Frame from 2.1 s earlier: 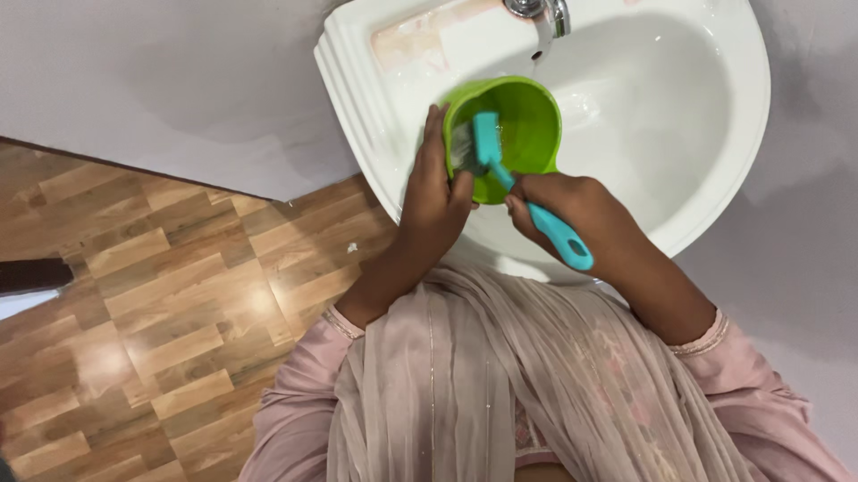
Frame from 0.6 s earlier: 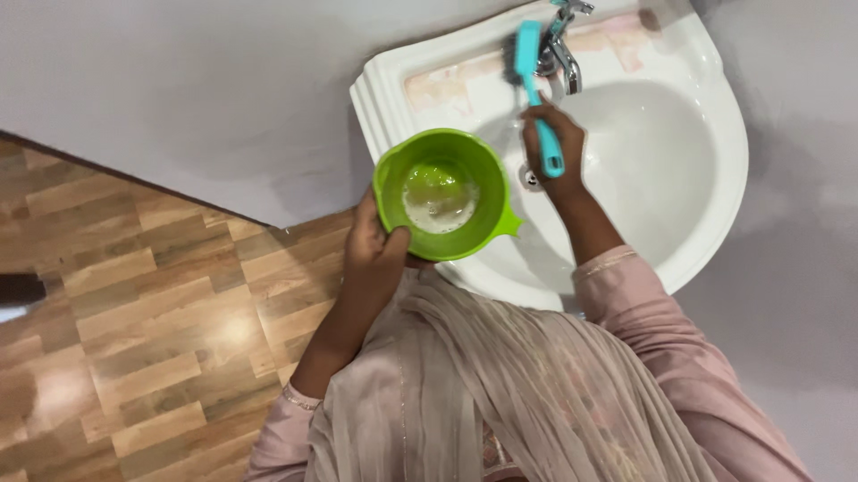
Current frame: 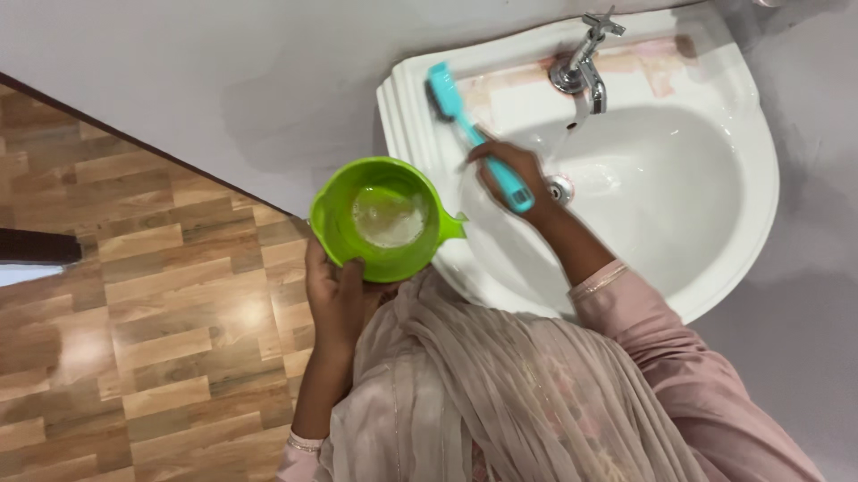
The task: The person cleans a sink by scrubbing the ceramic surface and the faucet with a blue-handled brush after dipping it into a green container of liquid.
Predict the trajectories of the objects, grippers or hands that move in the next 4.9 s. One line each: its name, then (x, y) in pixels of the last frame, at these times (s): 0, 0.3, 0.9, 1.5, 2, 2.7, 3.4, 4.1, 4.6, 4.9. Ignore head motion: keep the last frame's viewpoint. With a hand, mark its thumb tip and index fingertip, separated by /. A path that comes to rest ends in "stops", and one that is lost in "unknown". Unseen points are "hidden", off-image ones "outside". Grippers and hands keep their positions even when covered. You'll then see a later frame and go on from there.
green plastic mug: (379, 218) (385, 219) (383, 222) (382, 216) (382, 216) (380, 219) (362, 224) (360, 218) (342, 220) (352, 217)
turquoise scrub brush: (477, 138) (491, 127) (542, 103) (514, 106) (442, 157) (473, 141) (450, 144) (474, 162) (542, 124) (464, 147)
left hand: (359, 259)/(347, 222) (360, 256)/(350, 211) (353, 252)/(348, 210) (354, 250)/(344, 204) (355, 248)/(345, 203) (351, 248)/(333, 197) (344, 265)/(322, 224) (343, 257)/(315, 217) (325, 258)/(302, 217) (334, 255)/(309, 214)
right hand: (484, 171)/(477, 161) (484, 150)/(481, 133) (534, 123)/(528, 117) (503, 132)/(500, 123) (454, 187)/(448, 172) (482, 165)/(478, 154) (461, 170)/(458, 159) (482, 200)/(474, 190) (538, 150)/(537, 138) (475, 177)/(470, 165)

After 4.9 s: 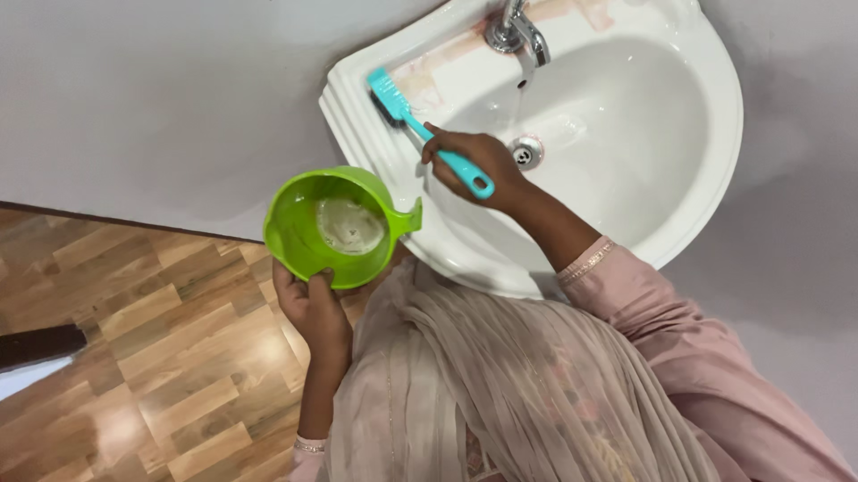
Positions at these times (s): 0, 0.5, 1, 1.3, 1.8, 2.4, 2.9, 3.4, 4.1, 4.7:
green plastic mug: (331, 226) (339, 229) (344, 234) (351, 225) (462, 157) (500, 170) (483, 159) (447, 168) (355, 227) (381, 219)
turquoise scrub brush: (428, 135) (468, 95) (512, 71) (544, 85) (512, 197) (560, 216) (591, 243) (662, 142) (464, 112) (437, 131)
left hand: (321, 266)/(289, 231) (327, 270)/(291, 234) (332, 272)/(297, 234) (336, 266)/(304, 227) (435, 202)/(393, 146) (473, 207)/(440, 153) (455, 201)/(425, 144) (419, 214)/(392, 165) (345, 275)/(312, 234) (365, 262)/(334, 221)
right hand: (445, 163)/(438, 151) (465, 121)/(463, 108) (509, 99)/(511, 81) (539, 96)/(543, 88) (514, 215)/(500, 189) (568, 216)/(562, 215) (602, 266)/(603, 267) (706, 171)/(701, 161) (471, 144)/(460, 125) (444, 164)/(435, 137)

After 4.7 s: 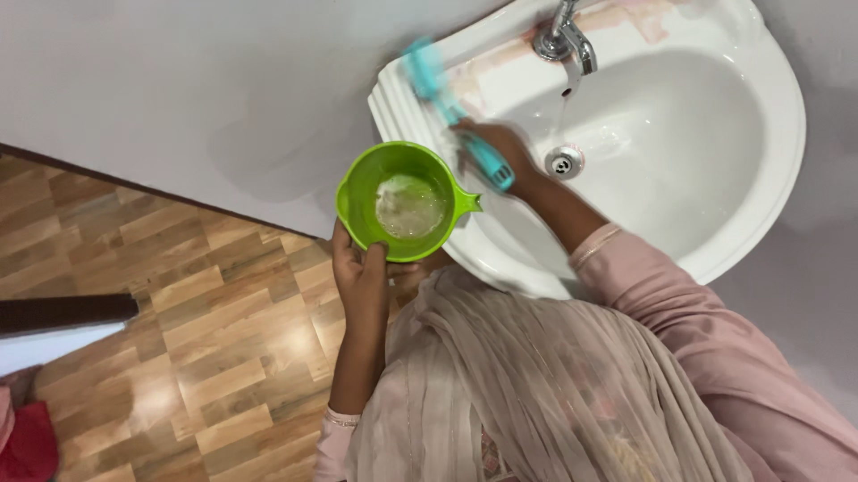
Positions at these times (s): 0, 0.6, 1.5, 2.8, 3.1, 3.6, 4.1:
green plastic mug: (398, 201) (373, 209) (405, 208) (408, 202) (367, 205) (341, 212) (359, 209)
turquoise scrub brush: (457, 118) (487, 97) (486, 97) (468, 143) (531, 90) (498, 138) (535, 100)
left hand: (381, 242)/(353, 201) (353, 249)/(325, 205) (386, 247)/(357, 201) (386, 245)/(364, 194) (353, 250)/(316, 210) (329, 259)/(292, 217) (344, 256)/(306, 209)
right hand: (463, 151)/(454, 124) (486, 136)/(481, 112) (487, 136)/(480, 115) (483, 174)/(476, 156) (521, 135)/(516, 114) (506, 175)/(498, 160) (527, 127)/(522, 119)

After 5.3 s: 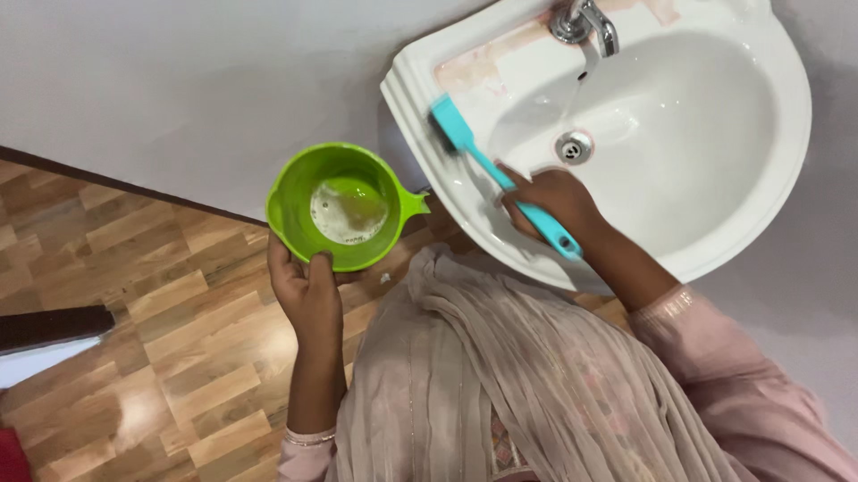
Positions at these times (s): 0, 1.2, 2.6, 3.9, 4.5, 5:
green plastic mug: (337, 208) (473, 164) (604, 134) (540, 101) (562, 101) (561, 99)
turquoise scrub brush: (501, 179) (638, 93) (694, 155) outside outside outside
left hand: (323, 253)/(291, 206) (444, 218)/(411, 159) (569, 167)/(547, 114) (521, 133)/(494, 101) (538, 127)/(515, 93) (537, 123)/(518, 89)
right hand: (516, 210)/(504, 205) (651, 71)/(625, 65) (703, 146)/(670, 146) outside outside outside

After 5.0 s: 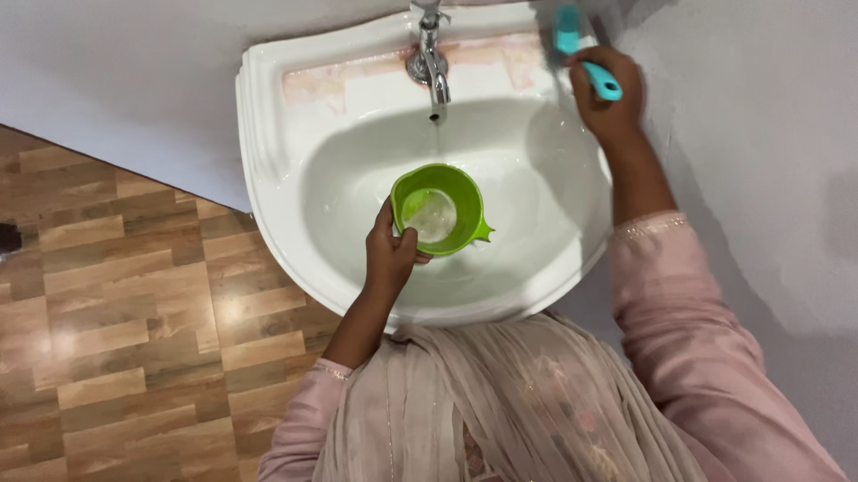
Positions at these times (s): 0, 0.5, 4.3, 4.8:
green plastic mug: (437, 209) (441, 209) (451, 225) (442, 222)
turquoise scrub brush: (583, 59) (546, 66) hidden hidden
left hand: (410, 230)/(399, 192) (413, 229)/(401, 190) (419, 251)/(404, 207) (413, 246)/(397, 205)
right hand: (574, 70)/(569, 68) (533, 80)/(529, 75) unknown

